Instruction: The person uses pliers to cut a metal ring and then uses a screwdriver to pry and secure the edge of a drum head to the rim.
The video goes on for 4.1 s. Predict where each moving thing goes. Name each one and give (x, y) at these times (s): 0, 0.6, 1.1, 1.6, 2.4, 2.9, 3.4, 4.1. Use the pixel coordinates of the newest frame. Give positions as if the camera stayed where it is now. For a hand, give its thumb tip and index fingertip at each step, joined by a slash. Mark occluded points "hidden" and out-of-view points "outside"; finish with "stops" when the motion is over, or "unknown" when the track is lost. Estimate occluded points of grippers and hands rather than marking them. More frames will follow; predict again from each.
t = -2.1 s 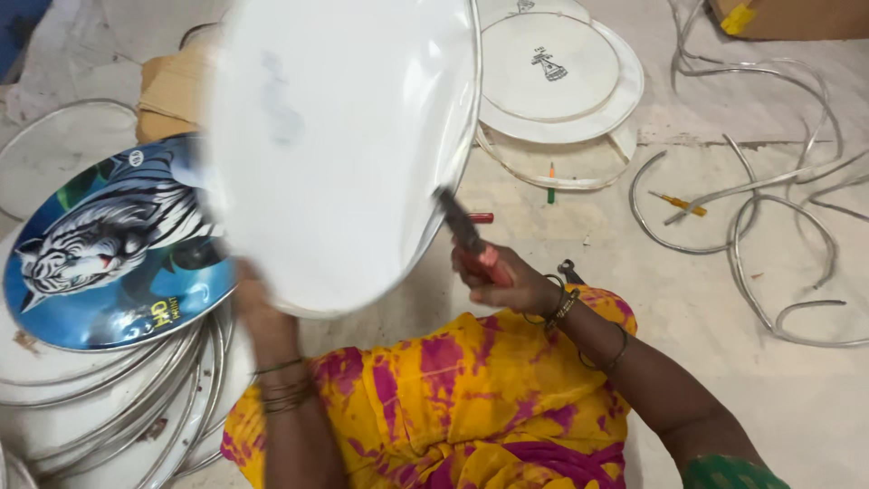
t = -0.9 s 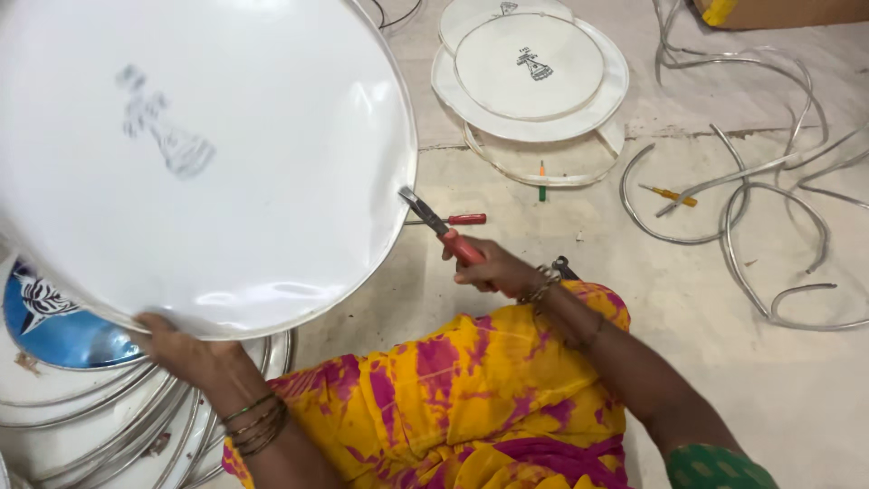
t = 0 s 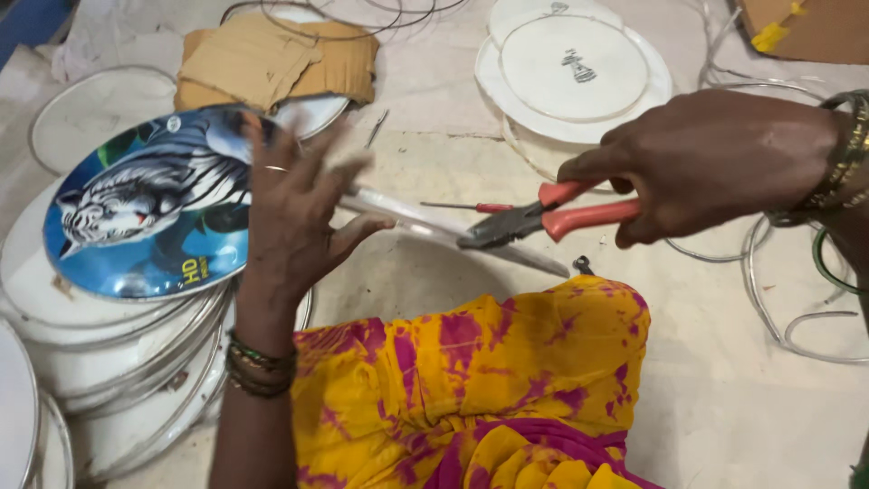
white drum head with metal rim: (428, 228) (402, 230) (391, 217) (396, 219) (397, 216) (404, 217) (400, 218) (380, 231)
large red-handled pliers: (543, 217) (520, 169) (494, 150) (489, 116) (526, 102) (534, 103) (515, 126) (479, 184)
left hand: (387, 220)/(350, 169) (368, 175)/(334, 181) (366, 154)/(328, 171) (377, 151)/(334, 171) (386, 153)/(344, 168) (401, 153)/(358, 165) (391, 153)/(349, 165) (320, 181)/(282, 200)
right hand: (625, 245)/(575, 186) (595, 173)/(551, 121) (509, 164)/(509, 106) (497, 125)/(510, 83) (573, 76)/(543, 82) (594, 89)/(547, 84) (565, 114)/(525, 89) (567, 224)/(513, 146)

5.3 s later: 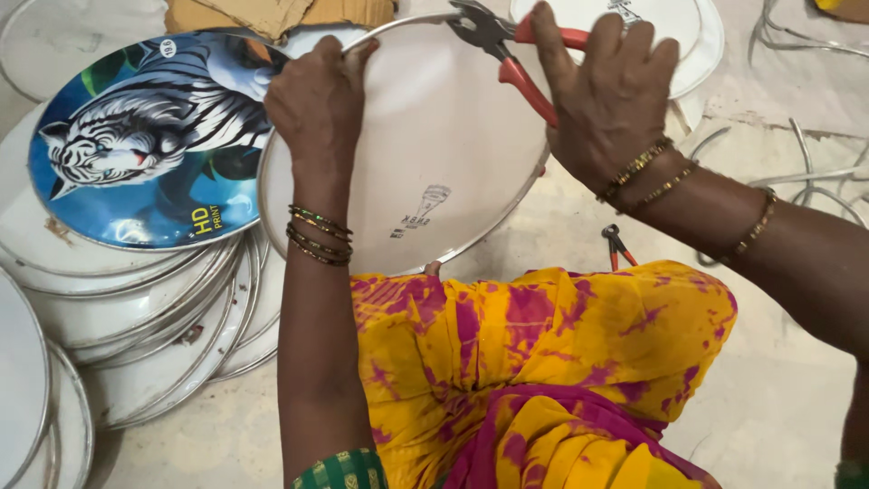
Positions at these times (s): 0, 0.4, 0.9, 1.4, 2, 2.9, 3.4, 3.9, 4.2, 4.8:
white drum head with metal rim: (414, 149) (418, 167) (436, 201) (444, 241) (425, 194) (433, 187) (345, 207) (291, 220) (409, 218) (417, 209)
large red-handled pliers: (516, 52) (517, 73) (550, 135) (555, 198) (563, 109) (635, 46) (692, 141) (643, 241) (642, 235) (641, 225)
left hand: (369, 44)/(334, 73) (353, 80)/(321, 106) (372, 140)/(329, 157) (358, 163)/(318, 163) (364, 121)/(321, 140) (318, 120)/(296, 139) unknown
right hand: (570, 95)/(550, 19) (554, 115)/(558, 35) (657, 214)/(594, 97) (649, 264)/(549, 202) (652, 196)/(609, 96) (619, 101)/(619, 100) (676, 193)/(683, 194) (611, 268)/(629, 269) (535, 206)/(542, 200) (508, 211)/(507, 198)

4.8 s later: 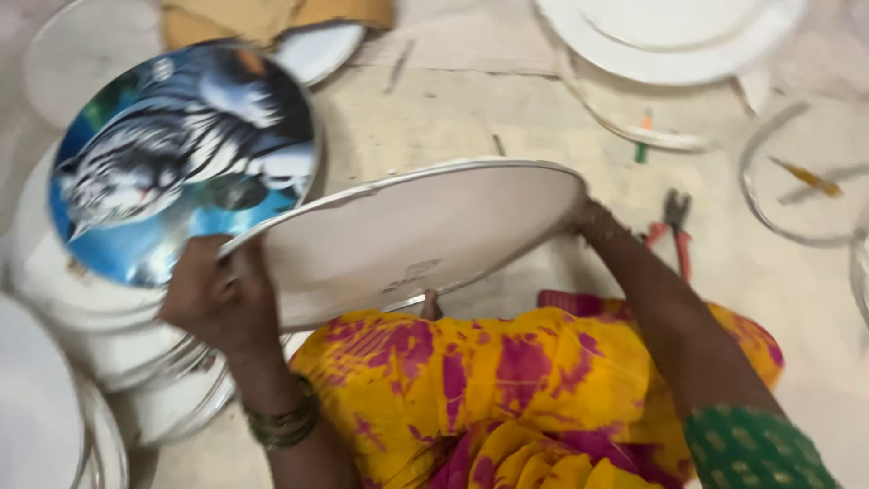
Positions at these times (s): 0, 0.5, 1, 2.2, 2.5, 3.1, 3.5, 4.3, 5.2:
white drum head with metal rim: (401, 244) (353, 232) (318, 223) (374, 215) (421, 222) (426, 232) (445, 242) (435, 241) (413, 242)
green and orange screwdriver: (644, 136) (644, 136) (644, 136) (611, 148) (698, 76) (577, 192) (590, 78) (606, 147) (532, 200)
right hand: (531, 192)/(530, 175) (681, 207)/(682, 195) (625, 292)/(635, 273) (608, 170)/(610, 179) (682, 117)/(662, 121) (565, 191)/(566, 160) (581, 95)/(573, 83) (578, 155)/(580, 118) (530, 193)/(532, 164)

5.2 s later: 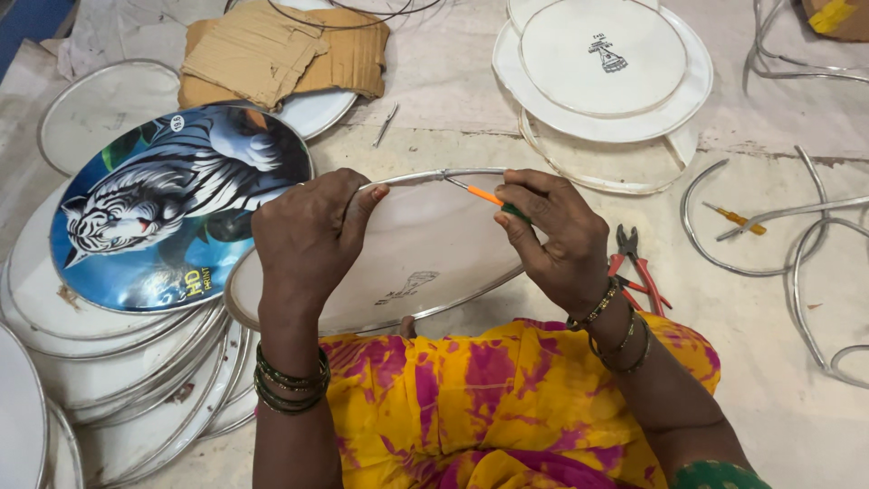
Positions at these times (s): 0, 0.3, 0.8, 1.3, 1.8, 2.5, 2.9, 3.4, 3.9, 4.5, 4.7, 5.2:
white drum head with metal rim: (401, 254) (398, 254) (397, 253) (392, 252) (400, 274) (435, 289) (416, 267) (407, 272) (403, 272) (406, 285) (404, 286) (458, 310)
green and orange screwdriver: (500, 202) (499, 202) (493, 201) (489, 190) (499, 207) (478, 225) (529, 213) (498, 225) (478, 219) (473, 232) (471, 235) (429, 236)
left hand: (382, 184)/(358, 197) (383, 184)/(359, 198) (378, 182)/(356, 200) (359, 183)/(354, 197) (360, 224)/(356, 230) (389, 245)/(380, 244) (339, 220)/(338, 221) (353, 220)/(351, 222) (352, 229)/(350, 231) (343, 252)/(339, 254) (339, 253)/(334, 257) (379, 291)/(376, 281)
right hand: (500, 217)/(501, 191) (499, 215)/(500, 191) (490, 208)/(488, 184) (491, 201)/(486, 179) (506, 224)/(491, 204) (495, 232)/(482, 231) (539, 237)/(521, 200) (501, 244)/(489, 216) (485, 239)/(474, 211) (483, 243)/(463, 233) (485, 242)/(461, 239) (447, 240)/(428, 255)

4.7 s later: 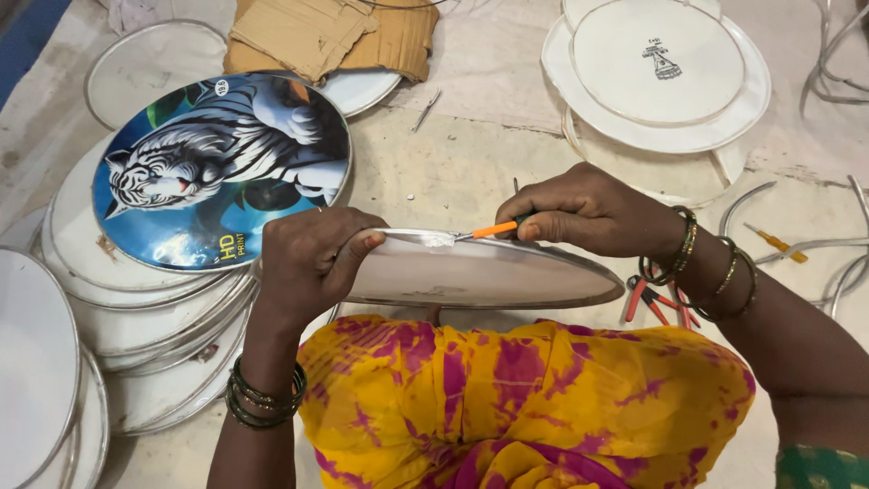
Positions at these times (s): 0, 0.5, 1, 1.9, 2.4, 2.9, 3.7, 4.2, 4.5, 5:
white drum head with metal rim: (441, 269) (493, 298) (435, 265) (425, 263) (424, 263) (418, 257) (409, 229) (424, 237) (475, 219) (544, 164)
green and orange screwdriver: (513, 225) (468, 224) (526, 230) (499, 216) (503, 213) (472, 205) (445, 179) (547, 187) (564, 221) (606, 98)
left hand: (383, 229)/(376, 233) (417, 270)/(415, 261) (362, 227)/(361, 228) (366, 222)/(362, 225) (367, 221)/(364, 223) (364, 213)/(360, 215) (343, 178)/(339, 189) (374, 189)/(362, 187) (426, 166)/(377, 102) (573, 258)/(578, 205)
right hand: (528, 234)/(502, 229) (487, 229)/(464, 243) (535, 246)/(521, 219) (501, 235)/(491, 213) (506, 232)/(497, 209) (495, 226)/(494, 207) (449, 186)/(451, 169) (527, 202)/(541, 181) (557, 237)/(566, 215) (606, 100)/(609, 117)

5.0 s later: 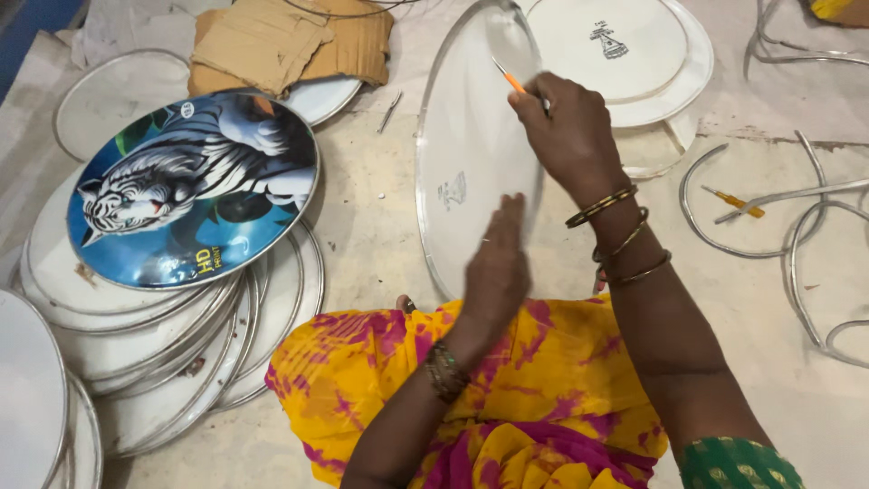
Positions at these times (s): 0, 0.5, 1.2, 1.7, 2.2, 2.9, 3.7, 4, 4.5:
white drum head with metal rim: (475, 156) (389, 166) (368, 209) (350, 203) (342, 204) (351, 215) (346, 222) (346, 225) (352, 230)
green and orange screwdriver: (520, 88) (589, 91) (497, 124) (496, 133) (522, 106) (473, 112) (474, 120) (473, 121) (460, 130)
left hand: (517, 241)/(512, 191) (303, 156)/(289, 141) (277, 207)/(256, 180) (361, 155)/(307, 146) (368, 165)/(309, 154) (403, 192)/(336, 182) (394, 203)/(322, 201) (394, 204)/(327, 198) (403, 209)/(341, 193)
right hand: (519, 90)/(528, 106) (603, 104)/(593, 74) (508, 136)/(500, 118) (505, 141)/(509, 127) (522, 97)/(536, 81) (475, 91)/(476, 75) (478, 93)/(473, 64) (475, 94)/(470, 56) (452, 110)/(437, 67)

